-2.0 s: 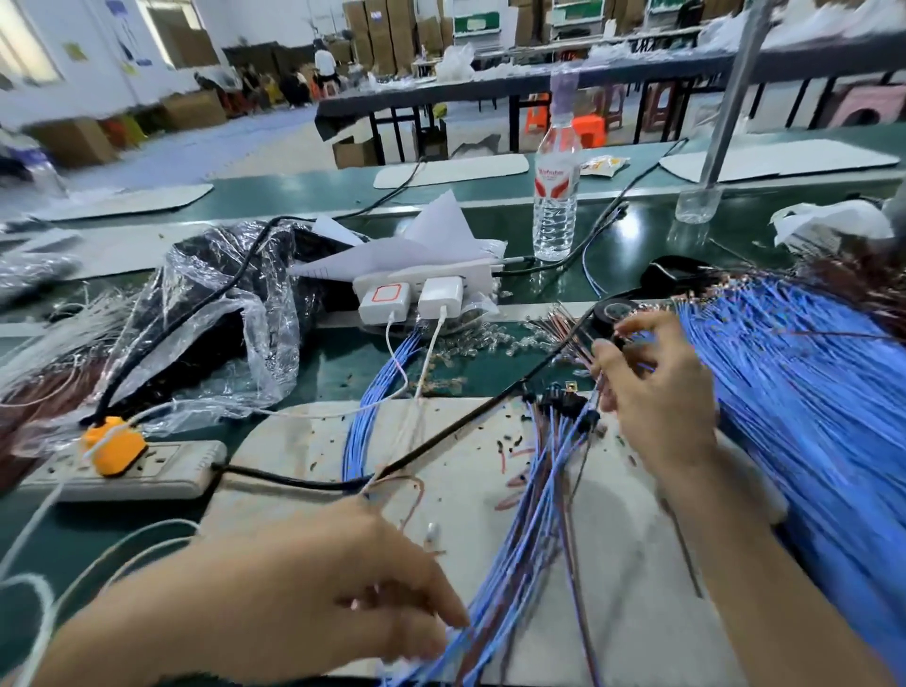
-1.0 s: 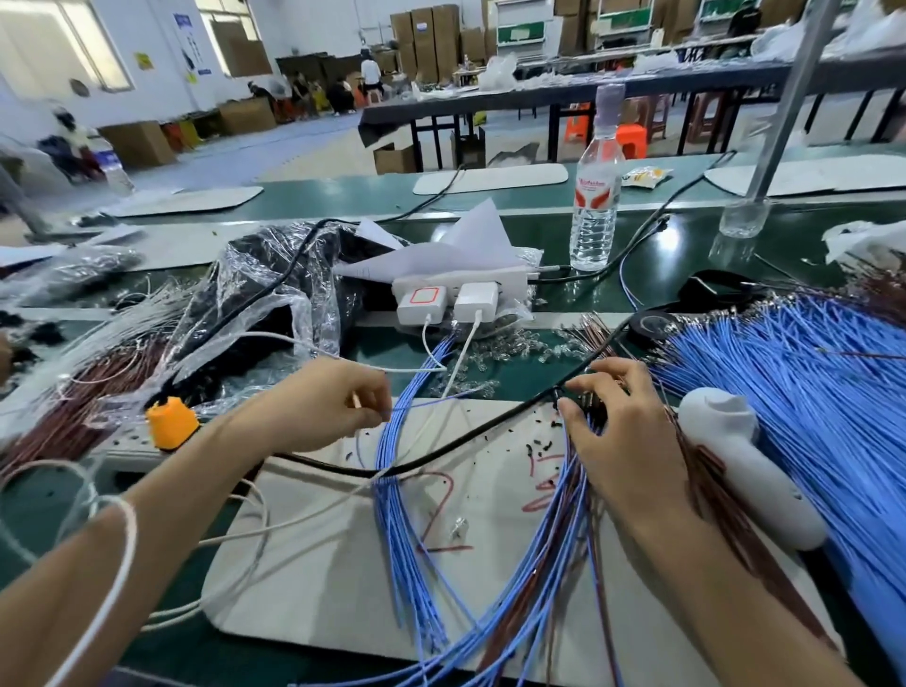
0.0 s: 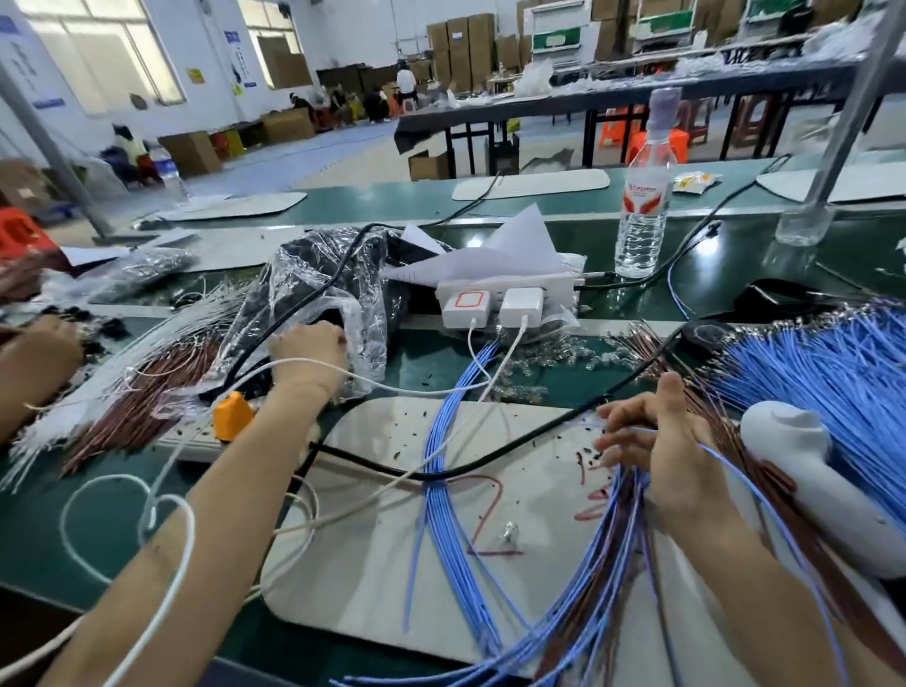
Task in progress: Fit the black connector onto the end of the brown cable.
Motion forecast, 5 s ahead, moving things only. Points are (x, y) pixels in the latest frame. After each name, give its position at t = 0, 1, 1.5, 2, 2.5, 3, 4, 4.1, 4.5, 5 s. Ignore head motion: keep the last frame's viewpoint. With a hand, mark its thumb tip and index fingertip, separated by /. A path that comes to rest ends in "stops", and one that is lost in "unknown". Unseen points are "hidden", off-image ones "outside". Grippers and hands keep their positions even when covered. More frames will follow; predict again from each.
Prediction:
thin blue cable: (757, 493) (748, 471) (706, 487) (692, 491) (684, 498) (724, 470) (742, 463) (743, 467) (750, 459) (756, 462)
small black connector: hidden (604, 391) (603, 405) (585, 389) (598, 403) (595, 391) (609, 410) (605, 405) (597, 399) (617, 412)
left hand: (333, 345)/(342, 346) (614, 407)/(611, 377) (595, 404)/(601, 380) (588, 393)/(584, 378) (600, 407)/(603, 389) (591, 395)/(599, 374) (606, 411)/(608, 392) (603, 410)/(598, 386) (577, 395)/(594, 383) (608, 410)/(603, 392)
right hand: (668, 373)/(608, 426) (650, 389)/(636, 386) (610, 405)/(609, 402) (611, 392)/(598, 391) (610, 400)/(607, 401) (615, 385)/(623, 393) (680, 353)/(617, 353) (671, 361)/(611, 358) (636, 377)/(641, 375) (629, 385)/(630, 383)

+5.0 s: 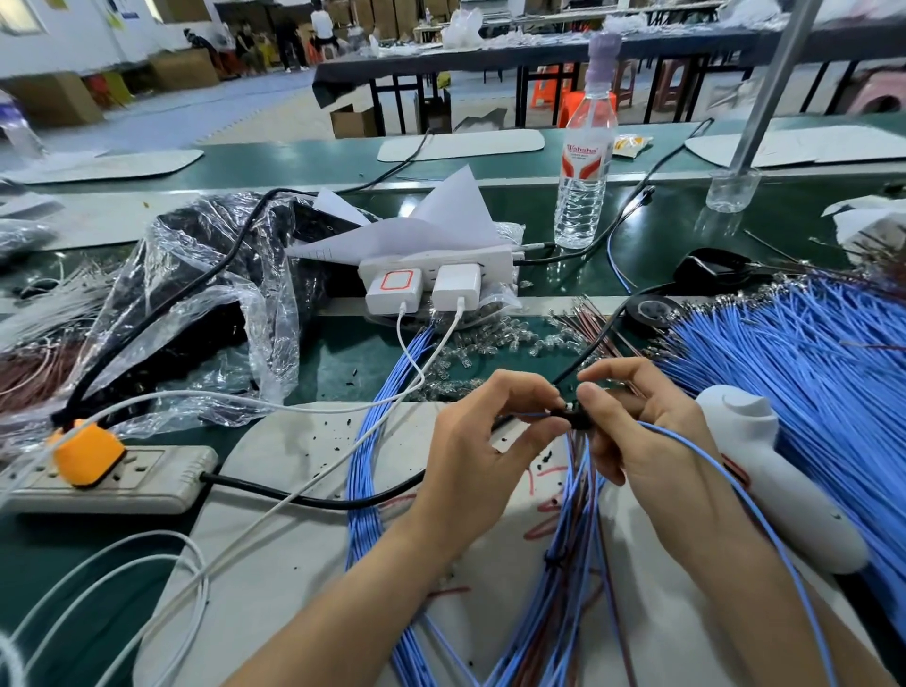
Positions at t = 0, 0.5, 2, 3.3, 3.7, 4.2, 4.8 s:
thin blue cable: (722, 470) (492, 338) (406, 375) (398, 362) stops
small black connector: (569, 416) (648, 368) (562, 414) (536, 408) (540, 412) (541, 412) (526, 389)
left hand: (559, 415)/(553, 395) (381, 344)/(390, 329) (543, 412)/(542, 400) (556, 414)/(550, 402) (557, 421)/(553, 406) (558, 420)/(554, 404) (544, 400)/(555, 364)
right hand: (581, 383)/(582, 383) (647, 353)/(662, 359) (547, 417)/(555, 403) (661, 432)/(672, 431) (674, 438)/(674, 449) (654, 429)/(668, 445) (622, 367)/(629, 377)

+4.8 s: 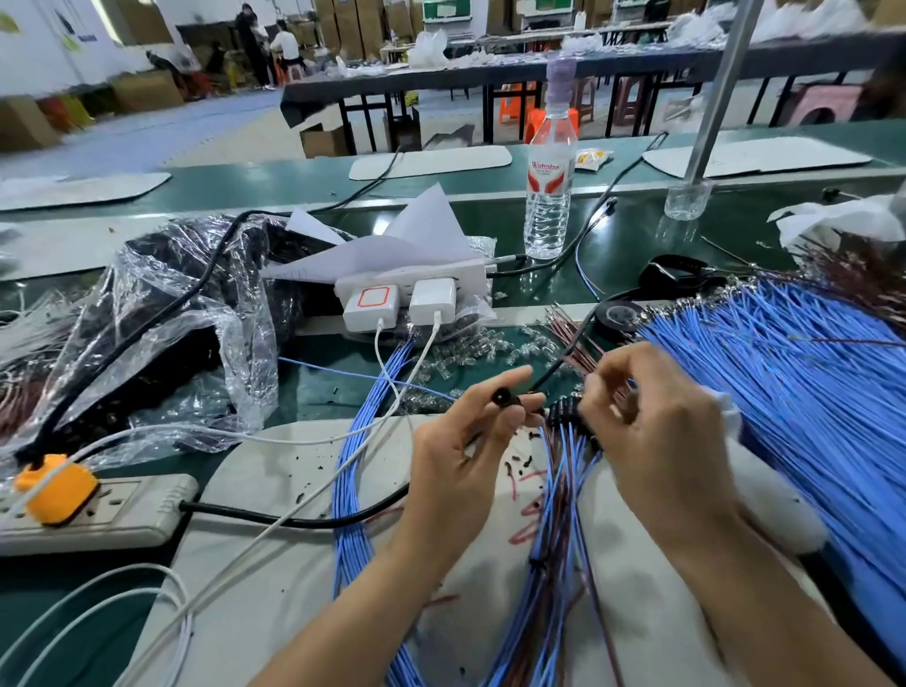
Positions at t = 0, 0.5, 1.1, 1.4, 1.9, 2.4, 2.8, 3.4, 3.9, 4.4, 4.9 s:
thin blue cable: (385, 380) (343, 373) (377, 380) (378, 375) (381, 377) (376, 377) (372, 377) (366, 377) (365, 370) (372, 371) (383, 372)
small black connector: (504, 397) (388, 357) (525, 418) (523, 418) (525, 423) (525, 427) (526, 420) (506, 396) (437, 370) (441, 373) (510, 395)
thin brown cable: (627, 392) (519, 392) (576, 290) (580, 272) (590, 283) (564, 270) (532, 268) (529, 302) (484, 523) (480, 538) (523, 533)
left hand: (521, 406)/(530, 371) (403, 353)/(416, 340) (539, 418)/(504, 359) (536, 425)/(472, 329) (541, 434)/(506, 342) (538, 433)/(504, 343) (534, 425)/(519, 389) (515, 401)/(510, 390) (438, 371)/(454, 349) (441, 378)/(459, 352) (516, 409)/(528, 378)
right hand: (592, 371)/(599, 380) (531, 409)/(529, 412) (622, 349)/(596, 344) (603, 359)/(575, 355) (580, 371)/(558, 364) (584, 370)/(557, 369) (559, 385)/(537, 372) (515, 425)/(517, 382) (528, 636)/(508, 629) (503, 624)/(509, 650) (503, 455)/(494, 477)

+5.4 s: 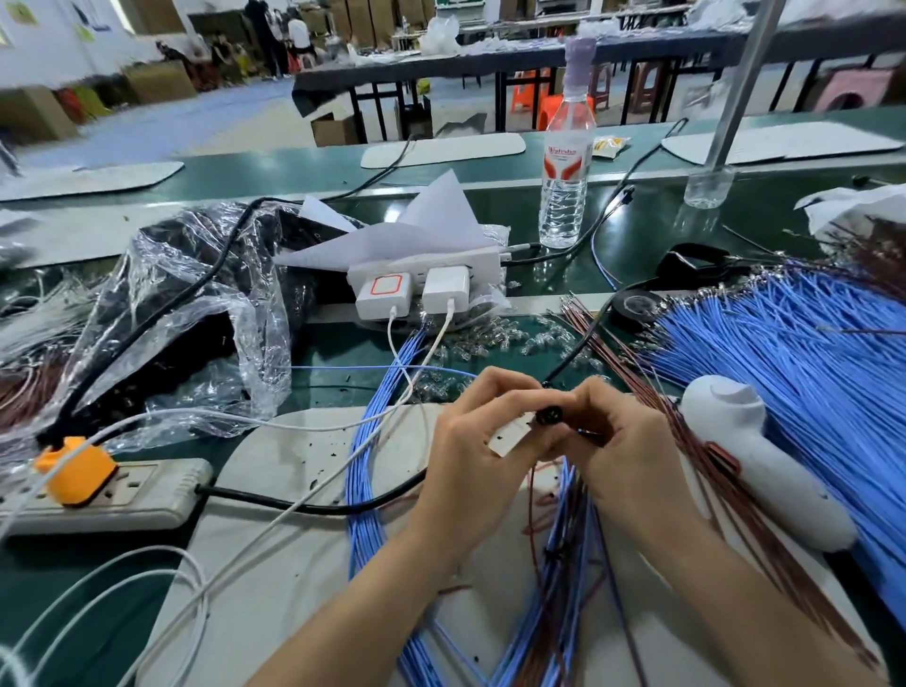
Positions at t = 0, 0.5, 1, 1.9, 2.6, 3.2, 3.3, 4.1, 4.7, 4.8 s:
thin blue cable: (396, 367) (404, 360) (404, 361) (376, 357) (397, 359) (409, 358) (405, 352) (401, 362) (409, 379) (406, 376)
small black connector: (549, 415) (558, 422) (563, 421) (507, 382) (521, 394) (536, 409) (542, 411) (551, 419) stops
thin brown cable: (531, 517) (464, 576) (456, 600) (457, 589) (459, 586) (460, 591) (457, 592) stops
tiny clear bulb: hidden hidden hidden hidden (556, 389) (549, 404) (551, 404) (568, 407) (563, 408) (560, 408)
left hand: (557, 422)/(566, 391) (567, 428)/(559, 406) (568, 430)/(569, 396) (519, 391)/(522, 364) (528, 407)/(535, 377) (539, 419)/(554, 388) (543, 420)/(553, 387) (557, 432)/(557, 398) (553, 429)/(551, 401) (555, 428)/(551, 403)
right hand: (541, 431)/(548, 423) (546, 438)/(547, 426) (542, 437)/(537, 413) (533, 336)/(515, 334) (560, 387)/(564, 369) (561, 400)/(550, 391) (564, 403)/(551, 391) (578, 398)/(571, 384) (566, 408)/(569, 403) (566, 409)/(569, 404)

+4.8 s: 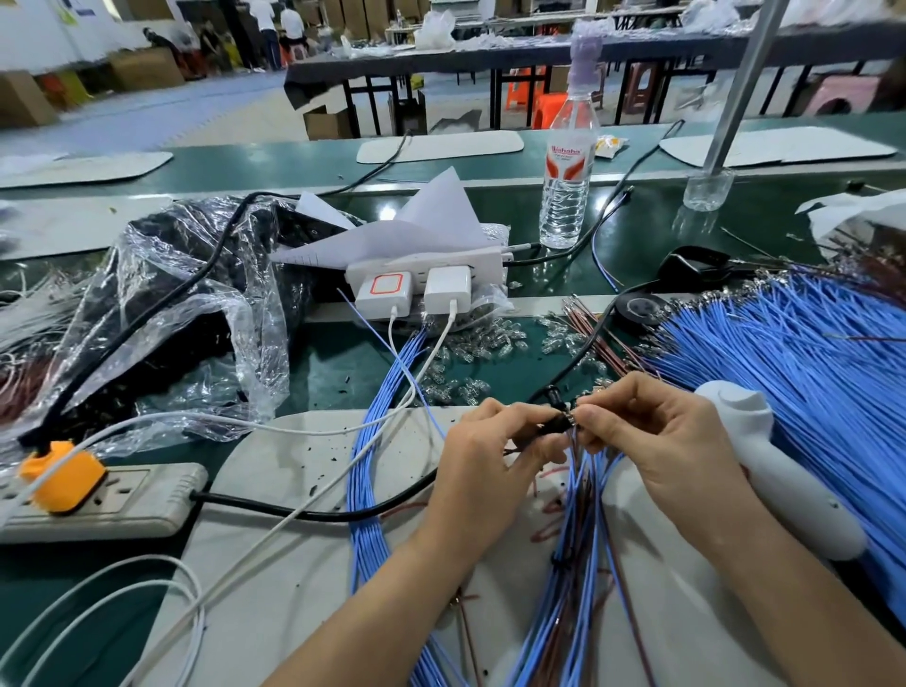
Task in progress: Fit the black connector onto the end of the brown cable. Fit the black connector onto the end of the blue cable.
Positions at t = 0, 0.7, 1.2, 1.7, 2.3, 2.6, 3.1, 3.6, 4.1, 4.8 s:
thin blue cable: (411, 380) (414, 391) (417, 392) (418, 393) (450, 413) (645, 362) (632, 569) hidden hidden hidden
small black connector: (555, 424) (555, 420) (559, 422) (561, 430) (600, 415) (855, 318) (722, 337) hidden hidden hidden
thin brown cable: (462, 609) (468, 621) (469, 632) (472, 631) (466, 631) (636, 369) (637, 560) hidden hidden hidden
left hand: (564, 435)/(559, 409) (555, 428)/(549, 417) (553, 424)/(551, 415) (559, 440)/(559, 435) (562, 430)/(558, 398) (519, 391)/(542, 364) (600, 639)/(635, 602) (302, 425)/(294, 445) (229, 408)/(227, 413) (382, 387)/(355, 407)
right hand: (577, 416)/(579, 411) (570, 415)/(568, 419) (590, 413)/(591, 426) (585, 427)/(585, 432) (609, 387)/(627, 385) (892, 302)/(899, 296) (704, 333)/(712, 313) (549, 436)/(555, 399) (577, 376)/(666, 279) (572, 430)/(563, 410)

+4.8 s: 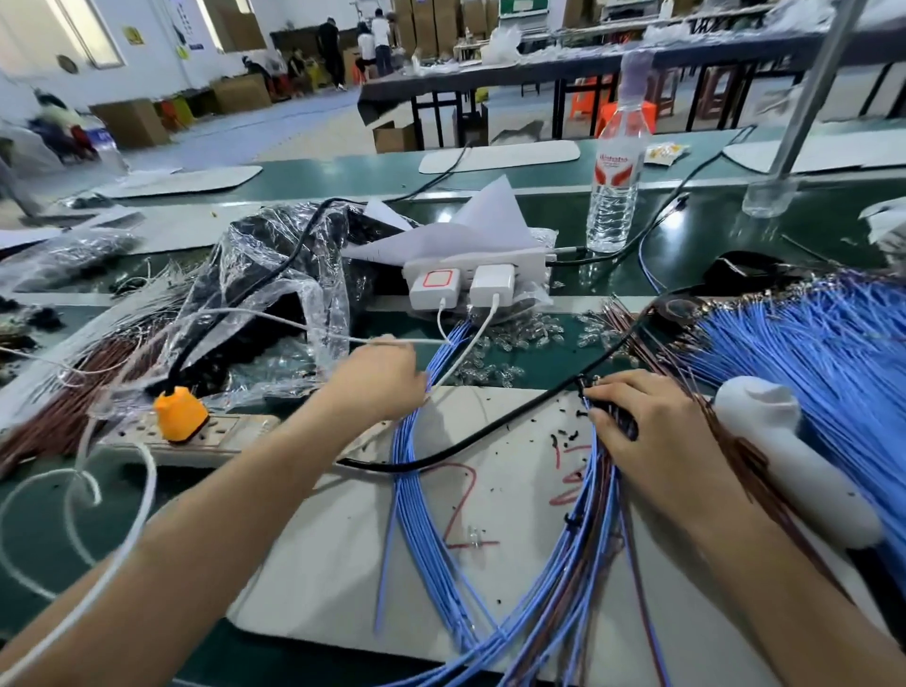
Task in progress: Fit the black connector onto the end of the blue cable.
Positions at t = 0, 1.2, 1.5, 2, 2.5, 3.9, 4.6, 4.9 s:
small black connector: hidden hidden hidden (514, 400) (529, 408) (565, 399) stops
thin blue cable: hidden (590, 414) (808, 251) (716, 387) (700, 330) (741, 335) (727, 357) (725, 361)
left hand: (426, 366)/(403, 382) (557, 420)/(543, 436) (800, 293)/(818, 336) (548, 378)/(553, 333) (555, 417)/(561, 403) (561, 412)/(573, 377) (566, 405)/(572, 385) (566, 407)/(568, 384)
right hand: (595, 412)/(588, 394) (556, 431)/(556, 398) (577, 397)/(573, 432) (706, 349)/(679, 370) (622, 370)/(611, 373) (661, 346)/(627, 366) (674, 350)/(616, 367) (666, 351)/(610, 364)

